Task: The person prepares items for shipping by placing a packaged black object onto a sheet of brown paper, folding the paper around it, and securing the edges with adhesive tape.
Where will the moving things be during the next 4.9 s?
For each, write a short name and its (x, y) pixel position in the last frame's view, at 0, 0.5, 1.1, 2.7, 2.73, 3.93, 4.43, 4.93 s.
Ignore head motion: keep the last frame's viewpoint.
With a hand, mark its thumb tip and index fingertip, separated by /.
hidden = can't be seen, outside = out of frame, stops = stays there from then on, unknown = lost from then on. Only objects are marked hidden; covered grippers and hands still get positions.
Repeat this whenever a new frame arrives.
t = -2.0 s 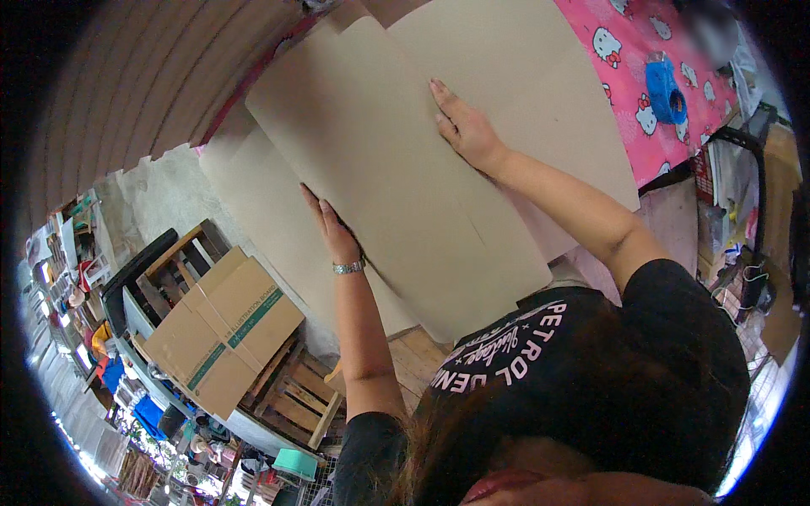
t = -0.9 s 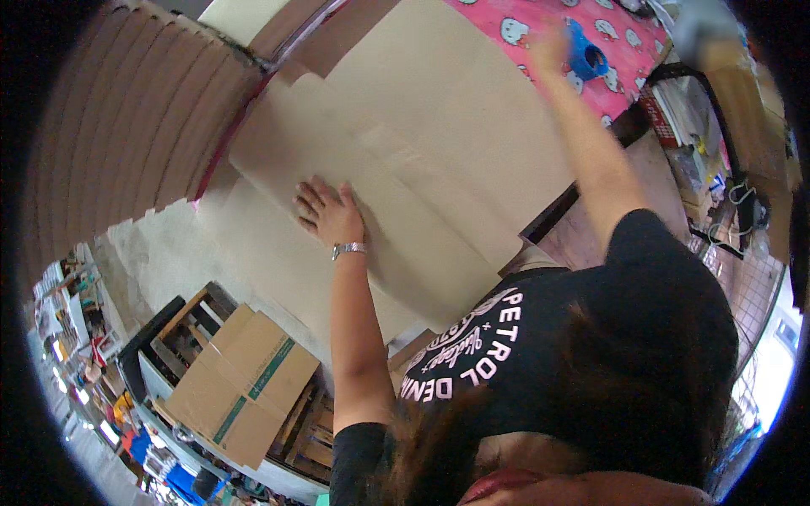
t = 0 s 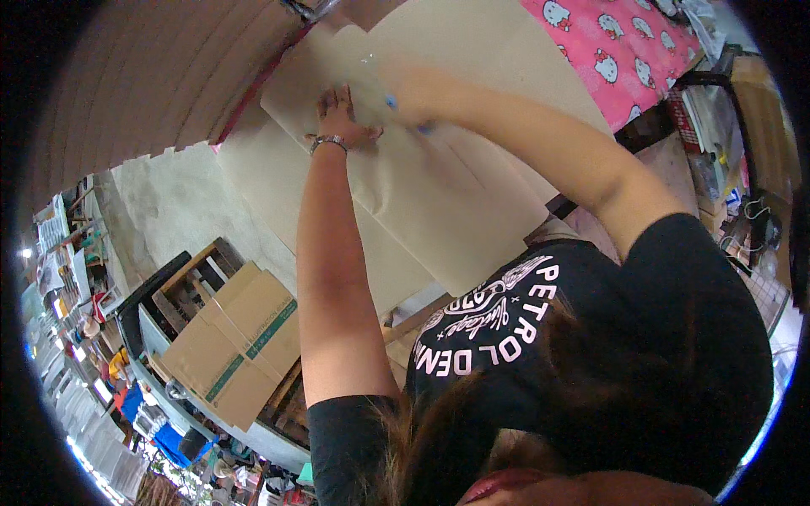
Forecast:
blue tape dispenser: (410, 114) (521, 139) (556, 53) stops
brown paper-wrapped package: (395, 164) (388, 161) (398, 150) (361, 153) (357, 155) (355, 159) (348, 146) (349, 146)
left hand: (371, 141)/(337, 94) (376, 140)/(352, 103) (460, 204)/(427, 172) (473, 268)/(447, 251) (483, 273)/(460, 254) (427, 262)/(426, 259) (414, 225)/(403, 197) (420, 215)/(416, 189)
right hand: (401, 132)/(408, 123) (501, 133)/(510, 131) (486, 144)/(488, 120) (488, 228)/(476, 217) (489, 240)/(478, 229) (408, 222)/(373, 208) (449, 182)/(415, 179) (457, 229)/(460, 231)

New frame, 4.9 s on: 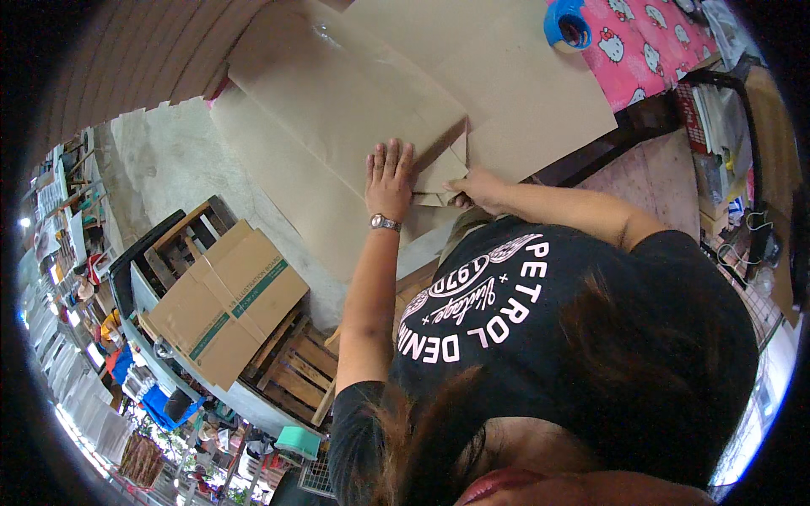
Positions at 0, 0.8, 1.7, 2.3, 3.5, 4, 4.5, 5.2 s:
blue tape dispenser: (567, 24) (567, 24) (571, 13) (358, 155) (431, 120) (521, 15) stops
brown paper-wrapped package: (344, 96) (339, 95) (348, 92) (341, 106) (335, 99) (347, 81) (366, 112) (355, 77)
left hand: (409, 170)/(408, 144) (391, 181)/(347, 170) (393, 166)/(350, 162) (390, 167)/(335, 188) (456, 125)/(438, 102) (380, 171)/(354, 174) (303, 128)/(276, 129) (369, 159)/(383, 147)
right hand: (445, 188)/(449, 192) (399, 160)/(372, 146) (542, 12)/outside (392, 156)/(371, 148) (421, 107)/(417, 98) (392, 74)/(413, 50) (411, 53)/(428, 20) (434, 170)/(427, 113)

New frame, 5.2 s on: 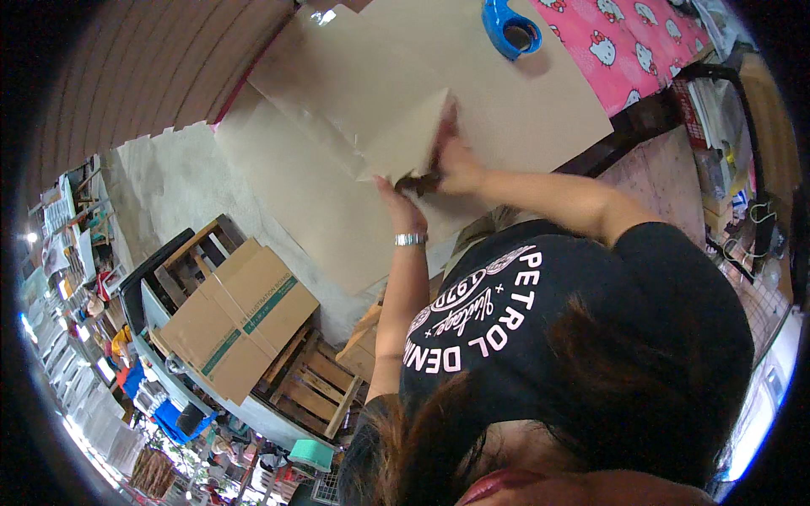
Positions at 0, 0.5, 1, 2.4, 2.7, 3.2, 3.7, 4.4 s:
blue tape dispenser: (509, 29) (509, 29) (509, 29) (509, 29) (509, 29) (509, 29) (509, 29) (326, 88)
brown paper-wrapped package: (354, 95) (357, 82) (353, 84) (345, 72) (351, 65) (381, 85) (322, 94) (331, 101)
left hand: (371, 176)/(384, 163) (416, 165)/(396, 160) (418, 177)/(406, 161) (394, 148)/(383, 109) (393, 137)/(393, 102) (405, 159)/(408, 137) (360, 163)/(319, 167) (356, 158)/(328, 165)
right hand: (435, 184)/(426, 128) (419, 152)/(427, 111) (451, 127)/(439, 121) (423, 122)/(389, 97) (439, 118)/(454, 91) (426, 128)/(424, 143) (381, 153)/(356, 141) (357, 99)/(336, 89)

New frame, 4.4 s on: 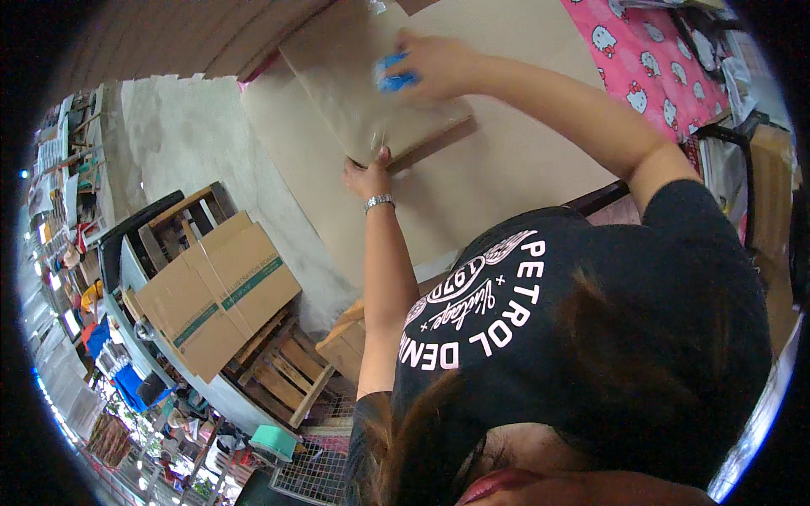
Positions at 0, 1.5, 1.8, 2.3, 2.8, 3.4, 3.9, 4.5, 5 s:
blue tape dispenser: (397, 72) (546, 35) stops
brown paper-wrapped package: (373, 86) (393, 58) (440, 96) (541, 21) outside outside stops
black item in clear plastic: hidden (697, 7) (697, 7) (697, 7) (697, 7) outside (665, 16) (491, 14) (415, 132)
left hand: (386, 149)/(354, 150) (391, 138)/(366, 146) (294, 161)/(320, 131) (354, 137)/(333, 127) outside outside (591, 8)/(591, 16) (375, 146)/(367, 117) (383, 183)/(377, 170)
right hand: (415, 91)/(394, 76) (467, 65)/(465, 64) (571, 73)/(553, 79) (602, 35)/outside unknown

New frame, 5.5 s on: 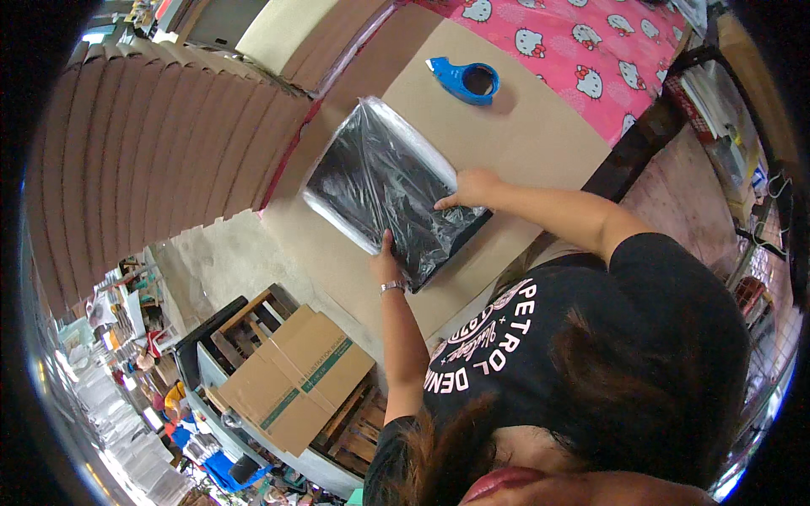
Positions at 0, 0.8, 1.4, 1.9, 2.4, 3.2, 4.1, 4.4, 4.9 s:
blue tape dispenser: (464, 81) (464, 81) (464, 81) (464, 81) (464, 81) (464, 81) (464, 81) (464, 81) (596, 45)
black item in clear plastic: (395, 192) (400, 191) (356, 216) (351, 213) (366, 222) hidden hidden hidden hidden
brown paper sheet: (462, 145) (481, 161) (422, 197) (411, 205) (419, 204) (404, 199) (403, 213) (399, 216) (413, 202)
left hand: (390, 231)/(392, 243) (387, 227)/(392, 246) (392, 233)/(392, 245) (382, 226)/(395, 239) (360, 282)/(347, 301) (408, 208)/(404, 202) (366, 235)/(346, 229) (375, 222)/(353, 217) (394, 208)/(368, 201)
right hand: (441, 213)/(468, 190) (576, 129)/(583, 123) (418, 219)/(413, 213) (419, 164)/(414, 136) (422, 157)/(415, 129) (428, 151)/(419, 127) (410, 195)/(388, 174) (385, 220)/(369, 208) (566, 47)/(575, 24)

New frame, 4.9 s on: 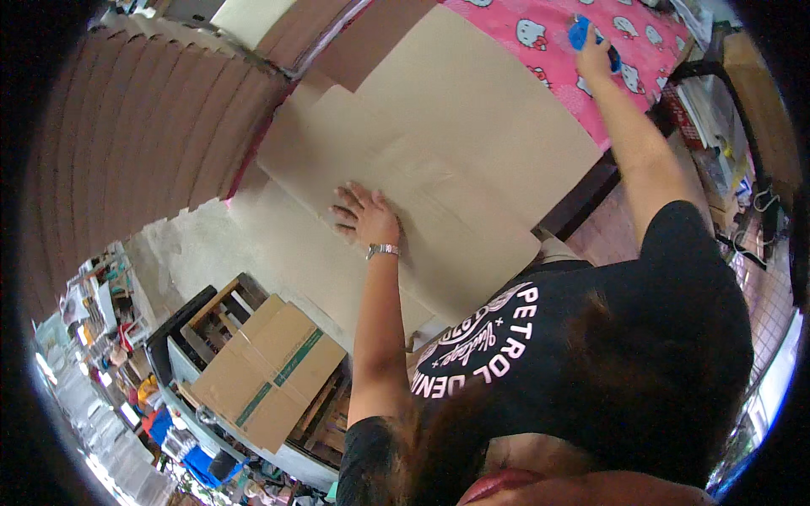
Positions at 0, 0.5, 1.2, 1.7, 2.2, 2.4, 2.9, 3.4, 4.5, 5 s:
blue tape dispenser: (592, 44) (335, 140) (518, 182) (535, 90) stops
brown paper sheet: (392, 196) (391, 204) (381, 209) (392, 203) (372, 212) (364, 206) (358, 191) (354, 200) (351, 200) (348, 197)
left hand: (372, 202)/(344, 194) (372, 195)/(326, 151) (396, 198)/(367, 161) (445, 209)/(404, 184) (371, 282)/(355, 277) (422, 288)/(406, 281) (449, 278)/(428, 264) (480, 290)/(461, 272) (477, 285)/(480, 282) (417, 263)/(401, 240)
right hand: (562, 43)/(574, 22) (345, 152)/(334, 138) (502, 178)/(511, 173) (478, 170)/(479, 145) (458, 187)/(430, 160) (482, 235)/(463, 192) (465, 225)/(452, 214) (484, 267)/(476, 255) (399, 252)/(369, 244) (439, 217)/(406, 221)

